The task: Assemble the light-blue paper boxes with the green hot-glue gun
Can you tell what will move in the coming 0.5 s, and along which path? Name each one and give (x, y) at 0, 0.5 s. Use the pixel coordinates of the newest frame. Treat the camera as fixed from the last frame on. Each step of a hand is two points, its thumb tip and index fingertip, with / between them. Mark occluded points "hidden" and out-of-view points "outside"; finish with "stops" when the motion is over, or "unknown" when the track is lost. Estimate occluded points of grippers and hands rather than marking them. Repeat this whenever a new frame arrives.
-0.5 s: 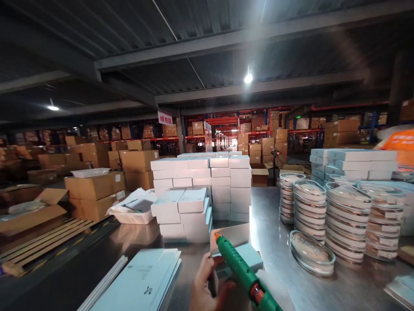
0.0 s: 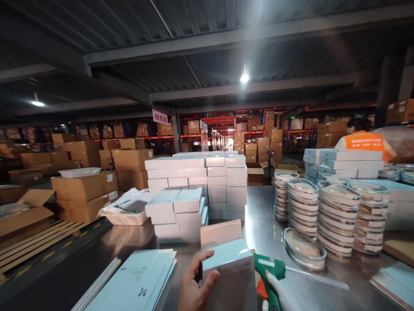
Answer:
green hot-glue gun: (268, 272) outside
light-blue paper box: (226, 270) (238, 277)
left hand: (215, 268)/(212, 255) (224, 281)/(222, 269)
right hand: (267, 271)/(264, 302) (254, 264)/(244, 243)

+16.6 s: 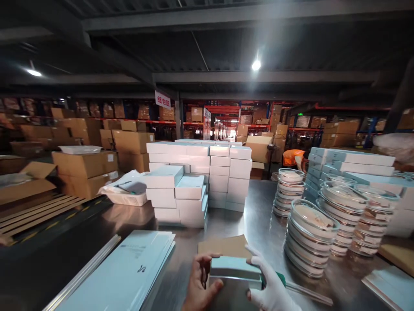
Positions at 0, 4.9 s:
light-blue paper box: (235, 281) (192, 178)
left hand: (217, 279)/(214, 262) (232, 276)/(226, 255)

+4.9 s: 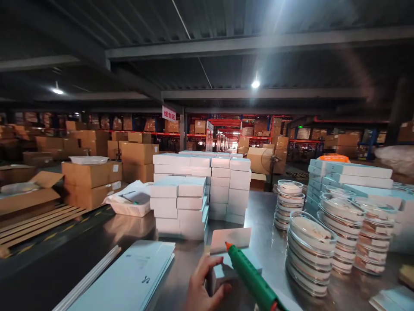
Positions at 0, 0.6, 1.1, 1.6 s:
light-blue paper box: (232, 268) (230, 271) (239, 280) (234, 287)
left hand: (227, 281)/(222, 262) (217, 275)/(213, 260) (224, 288)/(224, 270) (221, 298)/(229, 285)

